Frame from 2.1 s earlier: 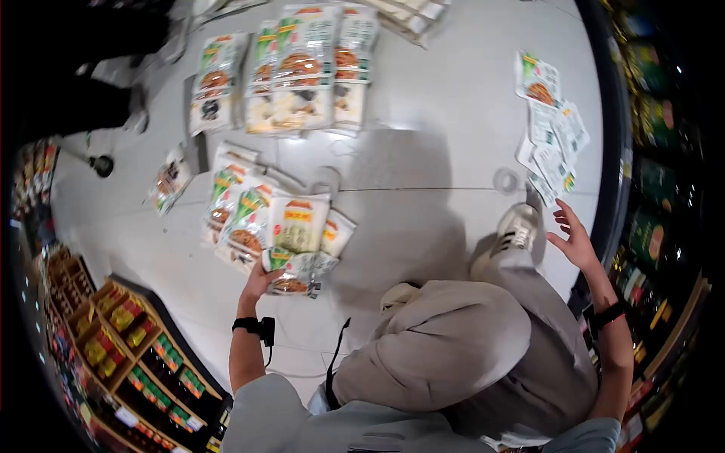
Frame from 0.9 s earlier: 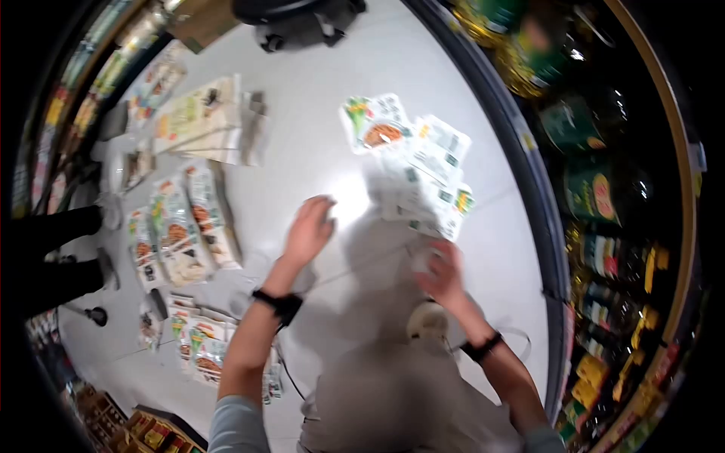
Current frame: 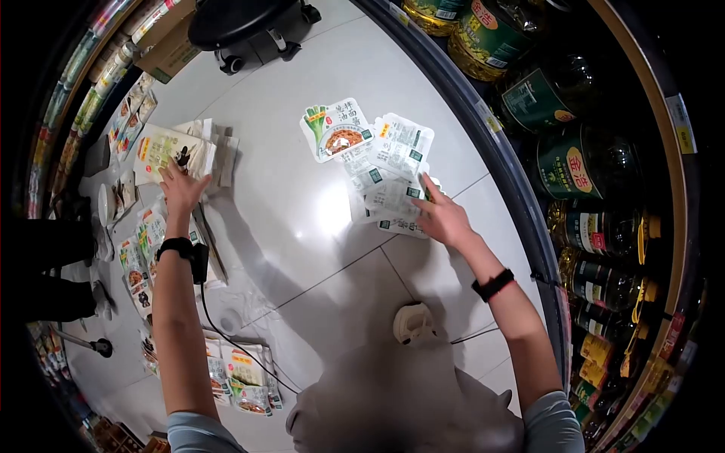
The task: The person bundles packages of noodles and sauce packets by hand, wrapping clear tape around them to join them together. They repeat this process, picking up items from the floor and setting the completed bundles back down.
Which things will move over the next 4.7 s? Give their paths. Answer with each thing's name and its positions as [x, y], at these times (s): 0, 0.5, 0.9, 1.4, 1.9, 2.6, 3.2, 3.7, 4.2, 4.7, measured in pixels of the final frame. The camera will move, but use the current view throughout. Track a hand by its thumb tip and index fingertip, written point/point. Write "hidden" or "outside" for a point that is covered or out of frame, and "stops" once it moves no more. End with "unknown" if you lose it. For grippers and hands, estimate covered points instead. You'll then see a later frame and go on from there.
noodle package with panda print: [172, 155] [171, 161] [176, 172] [277, 260] [285, 260] stops
scallion sauce packet: hidden hidden hidden [358, 200] [324, 264] [292, 283] [278, 307] [290, 301] [299, 273] [294, 277]
scallion sauce packet: hidden hidden hidden hidden hidden hidden [339, 270] [305, 265] hidden hidden
roll of clear tape: hidden hidden [397, 225] [383, 227] [367, 292] [317, 270] [306, 286] stops
left hand: [206, 175]/[172, 156] [202, 196]/[183, 169] [192, 213]/[187, 182] [289, 310]/[297, 290] [320, 308]/[307, 284] [281, 269]/[275, 259] [259, 310]/[256, 304] [272, 298]/[269, 290] [313, 282]/[309, 261] [283, 290]/[274, 283]
right hand: [423, 216]/[415, 200] [383, 212]/[363, 185] [373, 205]/[379, 162] [368, 200]/[383, 166] [377, 272]/[372, 257] [329, 271]/[319, 251] [359, 258]/[363, 262] [324, 267]/[336, 267] stops

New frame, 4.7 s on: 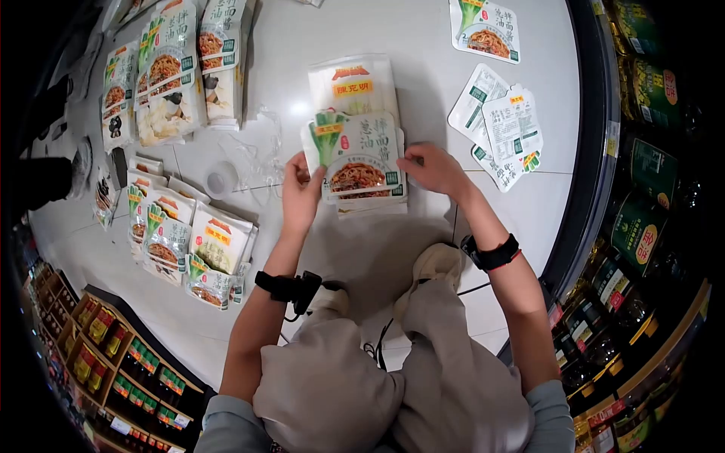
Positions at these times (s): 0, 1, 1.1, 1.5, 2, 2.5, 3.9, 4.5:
scallion sauce packet: [355, 156] [370, 168] [370, 167] [367, 166] [358, 166] stops
roll of clear tape: [427, 193] [427, 193] [427, 193] [427, 193] [419, 186] [388, 185] [443, 217] [446, 228]
left hand: [324, 166]/[314, 151] [377, 216]/[394, 181] [377, 216]/[395, 184] [374, 213]/[391, 181] [368, 218]/[366, 193] [379, 212]/[384, 193] [262, 233]/[249, 234] [261, 232]/[262, 216]
right hand: [398, 160]/[413, 163] [405, 178]/[417, 180] [405, 178]/[415, 179] [414, 172]/[424, 177] [438, 169]/[410, 145] [383, 211]/[406, 155] [464, 240]/[447, 183] [451, 230]/[443, 190]

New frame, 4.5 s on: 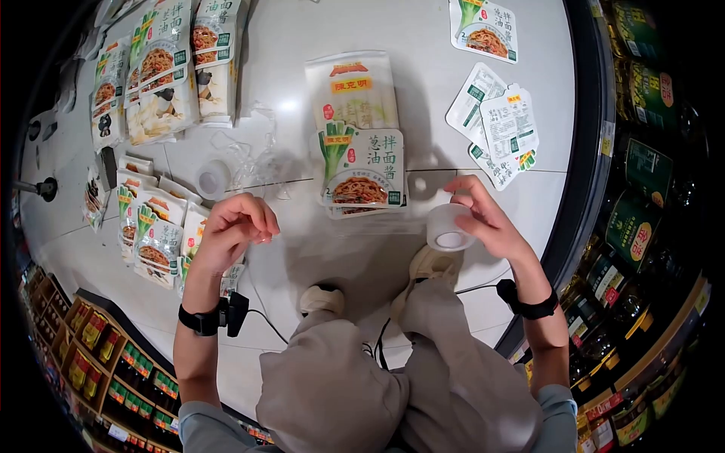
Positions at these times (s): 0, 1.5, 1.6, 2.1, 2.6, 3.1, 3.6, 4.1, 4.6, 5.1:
noodle package with panda print: [355, 122] [355, 122] [355, 122] [355, 122] [355, 122] [355, 122] [355, 122] [356, 128] [363, 137] [355, 150]
scallion sauce packet: [361, 166] [361, 166] [361, 166] [359, 167] [365, 168] [367, 167] [367, 167] [365, 170] [367, 182] [354, 178]
roll of clear tape: [450, 228] [467, 188] [464, 192] [444, 204] [444, 199] [457, 192] [437, 178] [429, 187] [430, 208] [422, 223]
left hand: [259, 234]/[259, 217] [288, 185]/[282, 178] [278, 189]/[273, 175] [313, 180]/[311, 175] [316, 184]/[313, 189] [306, 201]/[302, 199] [287, 189]/[280, 189] [318, 175]/[322, 165] [319, 173]/[332, 168] [308, 181]/[329, 174]
right hand: [454, 230]/[445, 189] [456, 193]/[463, 177] [452, 196]/[455, 179] [426, 196]/[401, 168] [425, 191]/[405, 175] [443, 188]/[432, 174] [421, 163]/[420, 157] [408, 161]/[401, 148] [415, 187]/[396, 167] [409, 195]/[384, 174]

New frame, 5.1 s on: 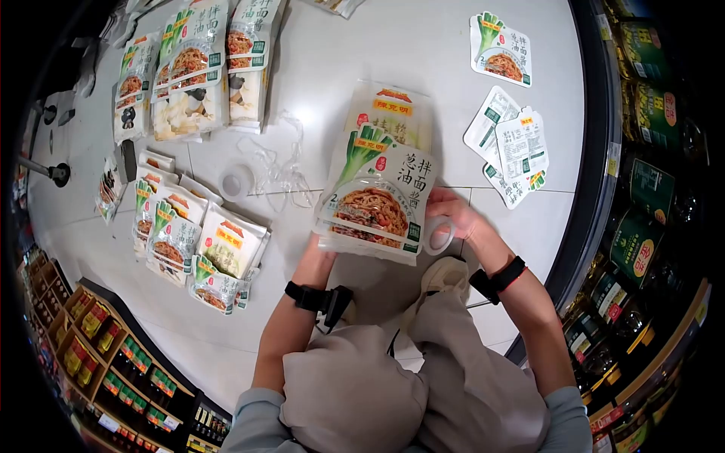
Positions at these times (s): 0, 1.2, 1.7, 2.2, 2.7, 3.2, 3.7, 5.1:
noodle package with panda print: [379, 164] [365, 153] [368, 157] [369, 157] [365, 157] [313, 160] [333, 156] [347, 153]
scallion sauce packet: [377, 190] hidden hidden hidden hidden [333, 189] [346, 190] [367, 192]
roll of clear tape: [438, 236] [420, 236] [448, 208] [435, 211] [422, 213] [374, 237] [464, 216] [451, 178]
left hand: [332, 191]/[351, 186] [369, 209]/[369, 221] [359, 204]/[347, 210] [353, 198]/[344, 207] [369, 227]/[343, 192] [328, 233]/[312, 211] [322, 214]/[328, 199] [366, 170]/[368, 152]
right hand: [429, 209]/[405, 188] [397, 214]/[407, 214] [427, 187]/[433, 193] [417, 176]/[420, 176] [404, 192]/[400, 193] [340, 232]/[351, 224] [435, 207]/[441, 215] [429, 169]/[434, 174]

